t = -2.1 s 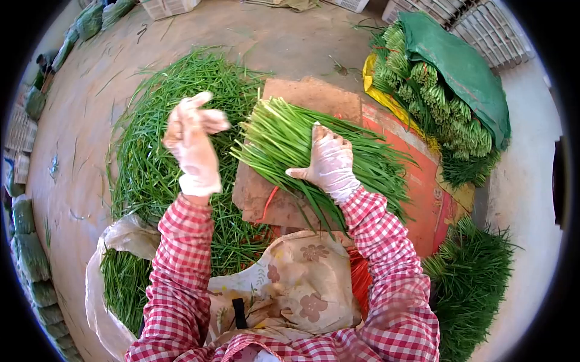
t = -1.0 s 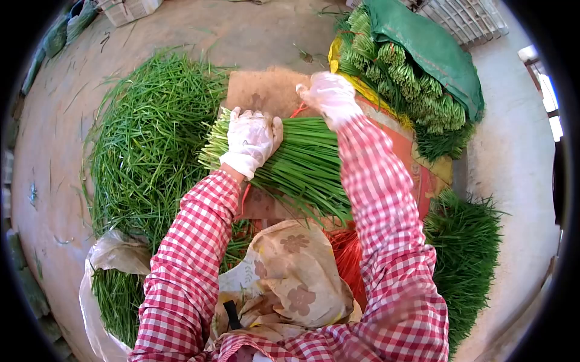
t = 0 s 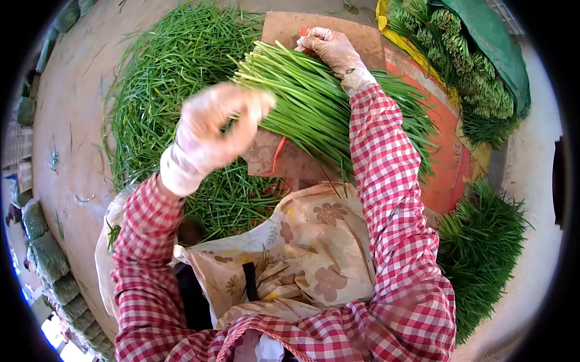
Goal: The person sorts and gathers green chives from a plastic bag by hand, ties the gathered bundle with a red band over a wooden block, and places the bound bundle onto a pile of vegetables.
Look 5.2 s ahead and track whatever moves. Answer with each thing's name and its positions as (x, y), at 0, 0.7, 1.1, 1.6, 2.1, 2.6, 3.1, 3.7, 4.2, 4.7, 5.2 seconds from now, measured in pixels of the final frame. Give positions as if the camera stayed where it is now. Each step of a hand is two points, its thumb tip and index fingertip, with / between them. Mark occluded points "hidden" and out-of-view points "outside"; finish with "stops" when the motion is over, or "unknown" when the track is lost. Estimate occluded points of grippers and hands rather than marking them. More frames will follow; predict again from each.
bundle of green chives: (322, 109) (322, 109) (321, 123) (330, 134) (330, 134) stops
red tie band: (280, 148) (283, 149) (308, 127) (290, 86) (288, 94) (292, 96) (293, 90) (293, 94) (291, 101) stops
left hand: (259, 111)/(268, 102) (279, 166)/(281, 162) (309, 140)/(312, 140) (295, 95)/(302, 108) (296, 98)/(305, 117) (297, 98)/(299, 108) (295, 95)/(298, 106) (295, 91)/(300, 107) (281, 92)/(265, 73) (276, 85)/(283, 70) (274, 89)/(277, 70)
right hand: (300, 41)/(300, 42) (310, 47)/(311, 50) (285, 74)/(290, 72) (293, 92)/(292, 91) (296, 98)/(290, 91) (300, 100)/(293, 91) (300, 93)/(299, 90) (299, 99)/(293, 88) (302, 100)/(293, 92) (307, 98)/(292, 96) (306, 88)/(294, 78)

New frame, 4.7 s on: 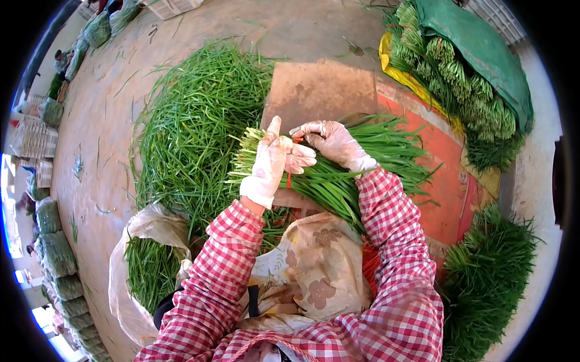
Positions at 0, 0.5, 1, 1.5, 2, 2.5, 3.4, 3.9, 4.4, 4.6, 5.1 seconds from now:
bundle of green chives: (328, 166) (328, 165) (327, 163) (327, 164) (320, 163) (317, 164) (324, 169) stops
red tie band: (295, 141) (296, 140) (295, 135) (297, 134) (291, 201) (290, 205) (308, 140) (310, 144) (290, 176) (285, 172) (285, 177)
left hand: (280, 127)/(287, 115) (277, 130)/(283, 115) (298, 140)/(285, 122) (291, 138)/(284, 123) (260, 231)/(261, 217) (287, 227)/(296, 213) (299, 151)/(300, 142) (299, 156)/(298, 147) (286, 133)/(281, 130) (293, 141)/(297, 142) (295, 140)/(286, 138)
right hand: (307, 138)/(295, 136) (307, 129)/(298, 121) (303, 129)/(299, 114) (306, 199)/(318, 130) (305, 194)/(316, 130) (305, 194)/(317, 130) (310, 109)/(324, 111) (288, 123)/(293, 122) (293, 135)/(290, 132) stops

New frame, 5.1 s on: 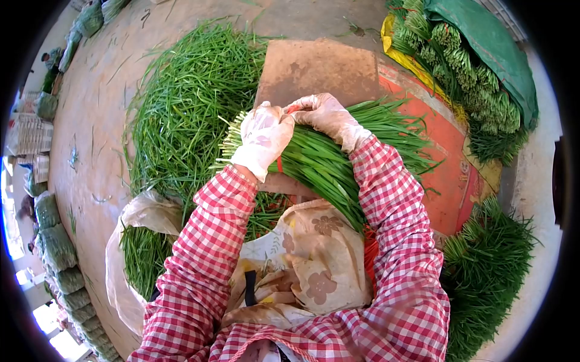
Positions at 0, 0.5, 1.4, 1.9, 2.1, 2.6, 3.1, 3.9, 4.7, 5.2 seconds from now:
bundle of green chives: (322, 149) (320, 149) (318, 150) (330, 155) (320, 158) (313, 156) (334, 117) (406, 64) (392, 50) (328, 105)
red tie band: (279, 161) (280, 165) (288, 145) (310, 154) (304, 151) (289, 142) (285, 122) (276, 109) (296, 118) (298, 123)
left hand: (289, 121)/(280, 120) (285, 117)/(281, 112) (273, 122)/(275, 116) (222, 132)/(216, 119) (307, 177)/(311, 152) (300, 150)/(288, 131) (287, 79)/(286, 91) (233, 83)/(269, 56) (272, 82)/(289, 78) (272, 99)/(291, 90)
right hand: (290, 118)/(287, 115) (297, 110)/(287, 111) (304, 110)/(301, 113) (333, 151)/(335, 150) (319, 163)/(322, 159) (290, 130)/(294, 127) (286, 176)/(282, 180) (321, 129)/(318, 117) (270, 151)/(281, 127) (304, 162)/(301, 159)

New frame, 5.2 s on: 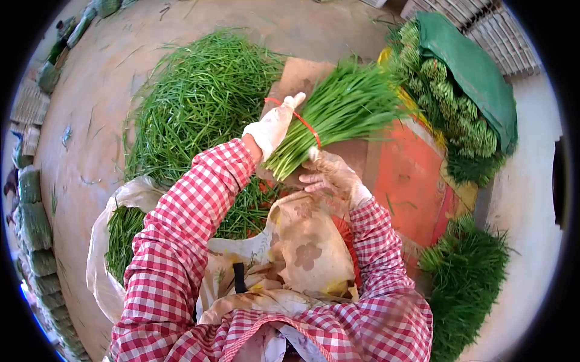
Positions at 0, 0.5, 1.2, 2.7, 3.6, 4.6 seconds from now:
bundle of green chives: (333, 113) (338, 117) (332, 118) (324, 104) (490, 290) (475, 244)
red tie band: (306, 125) (312, 135) hidden (297, 134) hidden hidden
left hand: (293, 102)/(305, 98) (304, 113)/(312, 106) (276, 95)/(291, 88) (283, 135)/(274, 105) (355, 263)/(379, 234) (210, 151)/(205, 143)
right hand: (312, 153)/(305, 156) (306, 151)/(302, 153) (281, 121)/(284, 112) (340, 206)/(332, 201) (487, 315)/(497, 301) (481, 260)/(478, 253)

